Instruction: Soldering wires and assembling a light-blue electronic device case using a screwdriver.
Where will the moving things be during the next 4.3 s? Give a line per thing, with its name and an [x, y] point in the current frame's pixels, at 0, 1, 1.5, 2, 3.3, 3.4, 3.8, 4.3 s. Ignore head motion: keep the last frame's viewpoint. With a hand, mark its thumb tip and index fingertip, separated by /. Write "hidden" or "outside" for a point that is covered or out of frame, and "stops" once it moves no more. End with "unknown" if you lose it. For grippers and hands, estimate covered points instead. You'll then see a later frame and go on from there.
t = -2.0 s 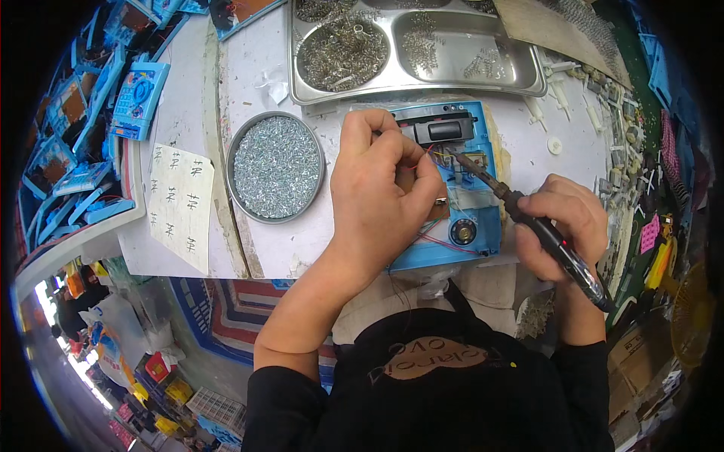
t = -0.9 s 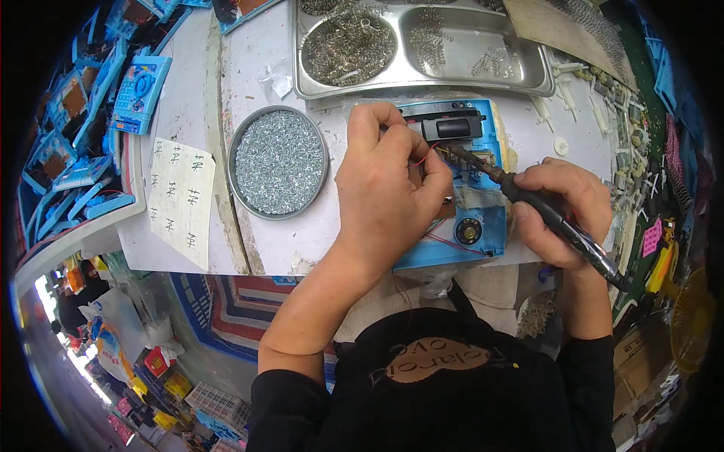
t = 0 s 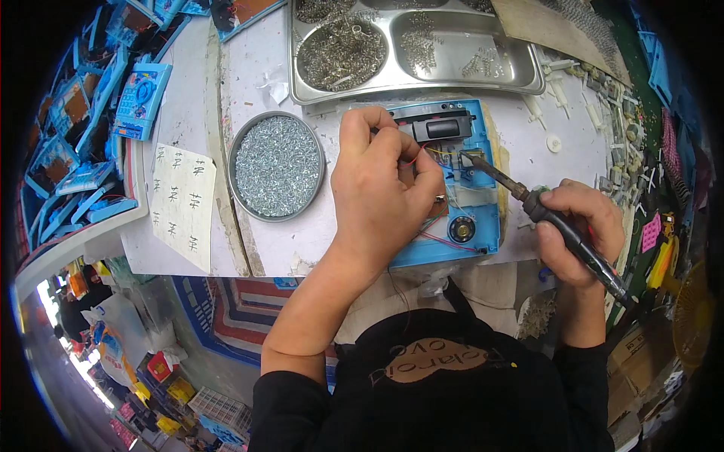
black soldering iron: [550, 219] [585, 198] [584, 247] [555, 258] [564, 253] [567, 251] [564, 255] [557, 261]
left hand: [420, 158]/[411, 154] [461, 191]/[465, 183] [445, 211]/[457, 202] [436, 218]/[450, 210] [435, 223]/[456, 207] [436, 222]/[455, 211] stops
right hand: [537, 225]/[548, 195] [573, 218]/[587, 184] [575, 255]/[582, 226] [535, 262]/[538, 240] [552, 258]/[555, 233] [555, 255]/[560, 229] [552, 259]/[557, 236] [536, 263]/[540, 241]

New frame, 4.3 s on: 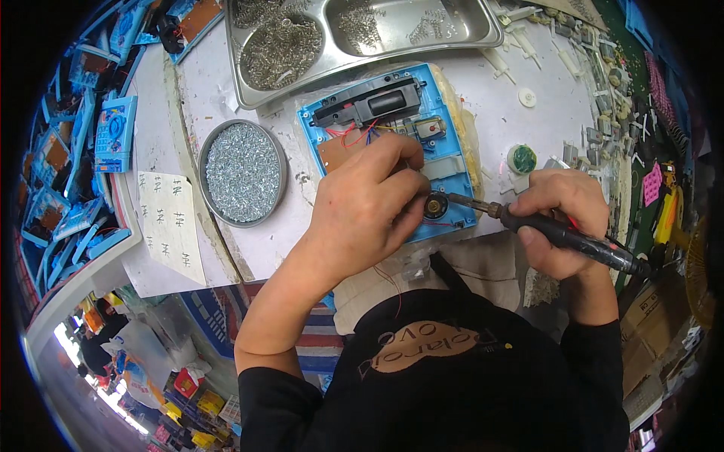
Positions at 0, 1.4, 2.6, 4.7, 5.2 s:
black soldering iron: [545, 227] [644, 220] hidden hidden hidden
left hand: [409, 199]/[419, 188] [391, 208]/[407, 181] [394, 190]/[400, 174] [404, 133]/[404, 113] [432, 144]/[433, 70]
right hand: [521, 231]/[521, 207] [645, 227]/[647, 199] [483, 139]/[492, 131] unknown

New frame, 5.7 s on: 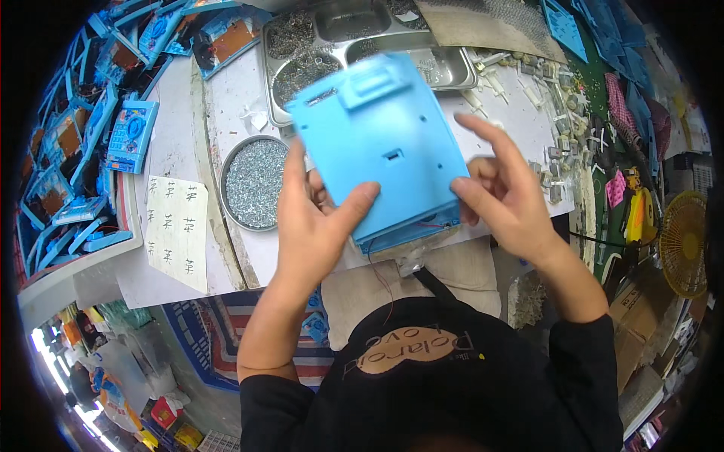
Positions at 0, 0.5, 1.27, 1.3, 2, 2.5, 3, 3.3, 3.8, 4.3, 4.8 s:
light-blue plastic back cover: [381, 147] [393, 175] stops
small silver screw: hidden hidden hidden hidden hidden [378, 147] [416, 143] [417, 159] [397, 189] [454, 113] [484, 113]
left hand: [375, 176]/[318, 128] [380, 205]/[331, 153] [266, 191]/[260, 188] [267, 194]/[263, 193] [306, 182]/[302, 180] [374, 161]/[374, 159] [397, 162]/[394, 158] [403, 164]/[397, 161] [386, 192]/[382, 189] [324, 159]/[323, 152] [329, 116]/[325, 113]
right hand: [458, 182]/[456, 125] [450, 203]/[441, 157] [447, 193]/[440, 164] [445, 188]/[440, 163] [275, 136]/[280, 124] [383, 151]/[383, 141] [415, 152]/[415, 144] [424, 162]/[428, 151] [409, 188]/[410, 171] [462, 116]/[463, 106] [489, 116]/[494, 109]

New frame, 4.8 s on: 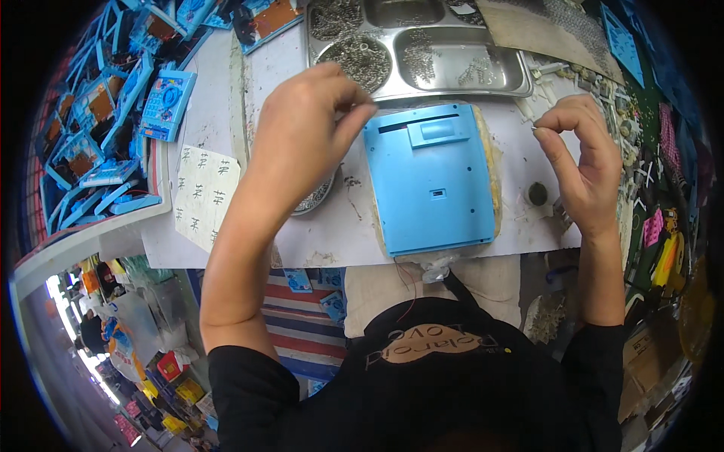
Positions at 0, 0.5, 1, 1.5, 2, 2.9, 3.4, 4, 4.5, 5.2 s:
gray electric screwdriver: hidden hidden hidden hidden hidden hidden hidden [580, 217] [567, 167] [628, 243]
small silver screw: [534, 128] [529, 149] [464, 246] [469, 265] hidden hidden hidden hidden hidden hidden
left hand: [367, 109]/[363, 106] [448, 101]/[442, 94] [456, 255]/[460, 254] [458, 269]/[460, 268] [453, 219]/[468, 206] [287, 175]/[281, 170] [333, 189]/[322, 190] [449, 219]/[452, 210] [300, 168]/[293, 168] [276, 149]/[275, 141]
right hand: [539, 132]/[545, 126] [533, 155]/[540, 147] [469, 255]/[474, 245] [474, 270]/[474, 259] [477, 177]/[473, 165] [584, 49]/outside unknown

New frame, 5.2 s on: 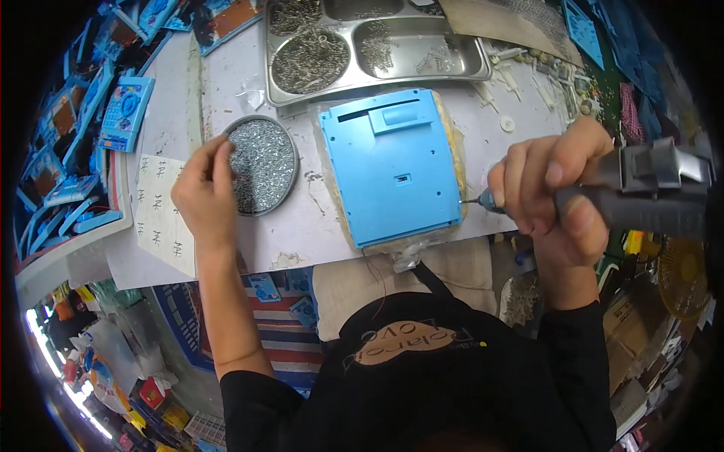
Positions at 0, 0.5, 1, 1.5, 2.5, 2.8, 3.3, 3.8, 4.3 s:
gray electric screwdriver: [605, 198] [583, 255] [569, 223] [556, 156] [507, 8] [516, 141] [496, 149] [386, 145] [328, 16]
left hand: [234, 148]/[233, 141] [399, 199]/[392, 194] [404, 197]/[399, 189] [407, 197]/[404, 187] [395, 204]/[393, 192] [374, 206]/[368, 202] [389, 206]/[379, 200] [379, 212]/[362, 207] [269, 172]/[275, 180]
right hand: [581, 215]/[556, 169] [507, 284]/[524, 239] [491, 253]/[512, 224] [459, 163]/[486, 157] [477, 37]/[457, 27] [460, 197]/[449, 150] [543, 224]/[487, 140] [409, 199]/[381, 146] [311, 25]/[290, 30]

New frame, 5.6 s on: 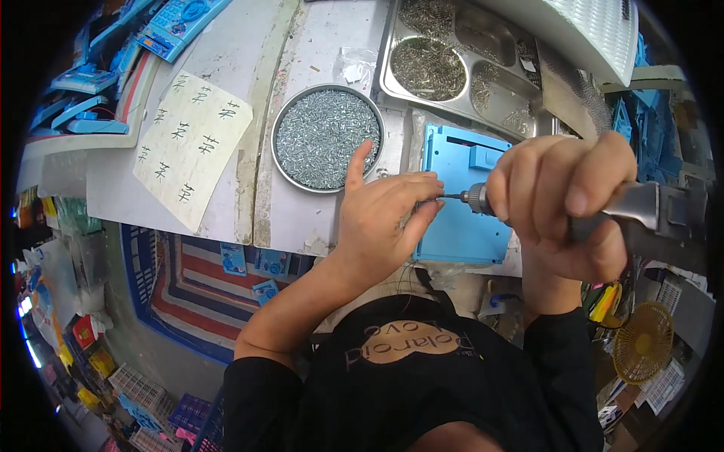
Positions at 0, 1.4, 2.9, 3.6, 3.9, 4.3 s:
light-blue device case with electronics: [464, 201] [464, 201] [464, 201] [464, 201] [472, 198] [266, 303]
light-blue plastic back cover: [465, 194] [465, 194] [465, 194] [465, 194] [473, 194] [264, 302]
gray electric screwdriver: [600, 211] [578, 295] [631, 217] [622, 270] [653, 274] [657, 207]
left hand: [435, 206]/[434, 199] [415, 248]/[414, 241] [465, 237]/[478, 211] [471, 212]/[481, 180] [445, 190]/[448, 154] [251, 309]/[247, 315]
right hand: [612, 240]/[578, 193] [574, 321]/[551, 277] [593, 192]/[588, 190] [590, 252]/[585, 245] [660, 276]/[657, 260] [648, 189]/[645, 177]

